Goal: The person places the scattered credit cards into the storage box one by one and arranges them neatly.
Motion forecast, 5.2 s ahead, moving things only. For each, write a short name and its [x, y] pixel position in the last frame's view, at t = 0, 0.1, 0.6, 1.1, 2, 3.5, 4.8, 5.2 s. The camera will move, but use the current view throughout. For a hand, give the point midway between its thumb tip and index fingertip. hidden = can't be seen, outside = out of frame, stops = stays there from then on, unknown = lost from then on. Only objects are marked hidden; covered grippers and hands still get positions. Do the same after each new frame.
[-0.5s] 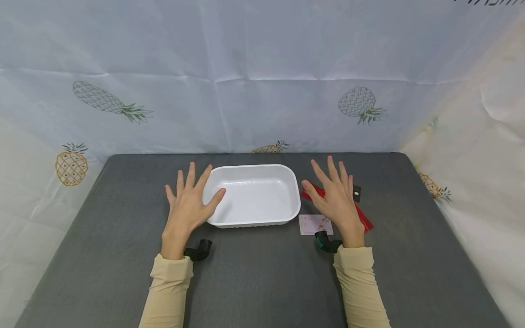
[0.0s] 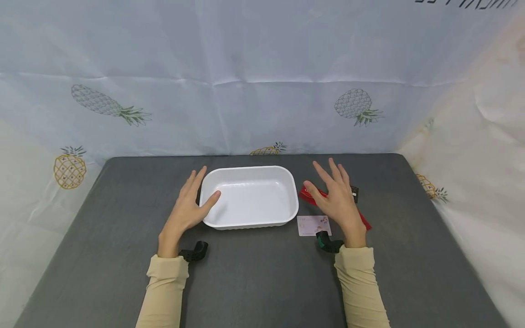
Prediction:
right hand: [311, 174] [312, 175] [317, 175] [323, 178] [322, 211] [320, 231] [320, 228] [323, 225]

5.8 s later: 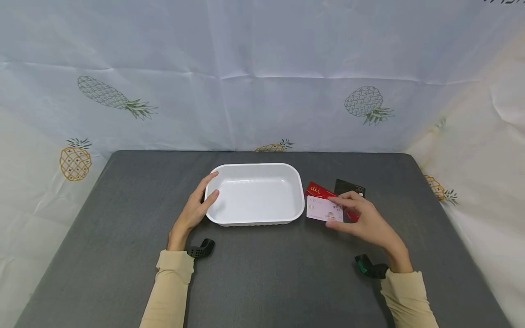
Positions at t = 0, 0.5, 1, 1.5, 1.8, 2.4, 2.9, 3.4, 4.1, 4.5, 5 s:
pink card: [325, 210] [315, 201] [297, 193] [283, 189] [271, 188] [245, 188] [237, 190] stops
right hand: [330, 215] [319, 206] [302, 197] [285, 192] [275, 191] [247, 191] [238, 192] stops

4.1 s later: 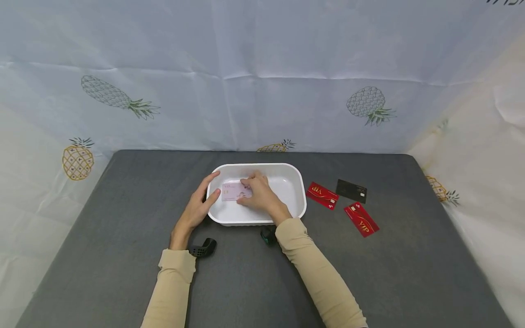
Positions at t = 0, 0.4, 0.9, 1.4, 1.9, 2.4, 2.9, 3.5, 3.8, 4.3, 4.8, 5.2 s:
right hand: [238, 192] [237, 192] [238, 192] [242, 189] [247, 190] [263, 191] [284, 194] [320, 201] [338, 206] [365, 212] [366, 217] [365, 223]

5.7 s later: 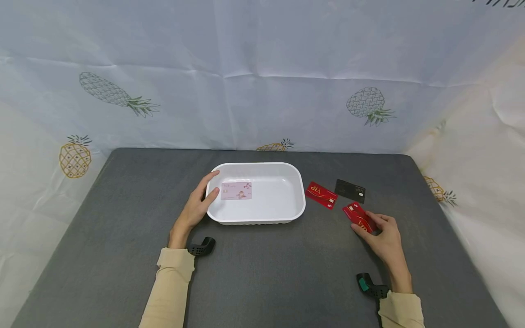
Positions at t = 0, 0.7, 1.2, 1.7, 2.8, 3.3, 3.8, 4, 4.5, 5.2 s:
red VIP card: [360, 219] [359, 217] [358, 218] [357, 218] [351, 204] [342, 197] [327, 189] [319, 186] [303, 183] [278, 185]
right hand: [364, 223] [363, 221] [362, 223] [362, 224] [354, 209] [344, 200] [329, 191] [322, 189] [305, 185] [279, 187]

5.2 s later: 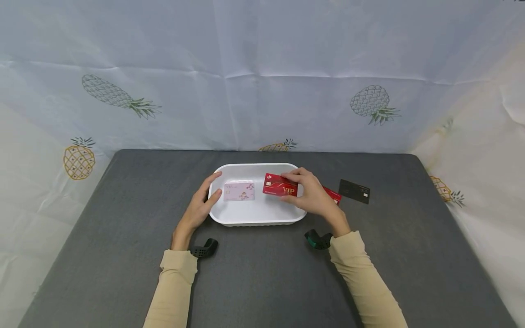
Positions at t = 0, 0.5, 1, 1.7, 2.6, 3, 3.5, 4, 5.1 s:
red VIP card: [281, 186] [274, 186] [273, 190] stops
right hand: [282, 187] [274, 188] [272, 191] [270, 189] [269, 188] [268, 187] [270, 184] [281, 181] [309, 180]

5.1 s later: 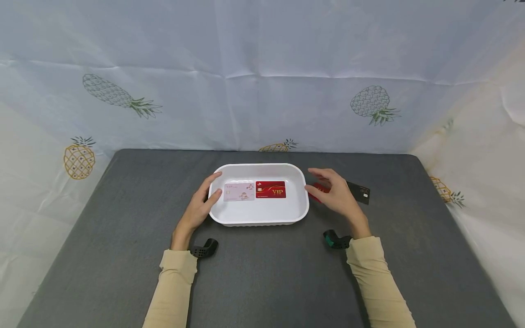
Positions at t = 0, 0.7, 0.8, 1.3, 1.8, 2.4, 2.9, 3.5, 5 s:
red VIP card: [320, 190] [322, 192] [321, 192] [322, 196] [324, 198] [324, 197] [323, 198] [324, 194] [300, 178]
right hand: [310, 181] [314, 192] [315, 192] [317, 191] [321, 197] [322, 198] [322, 202] [327, 196] [304, 182]

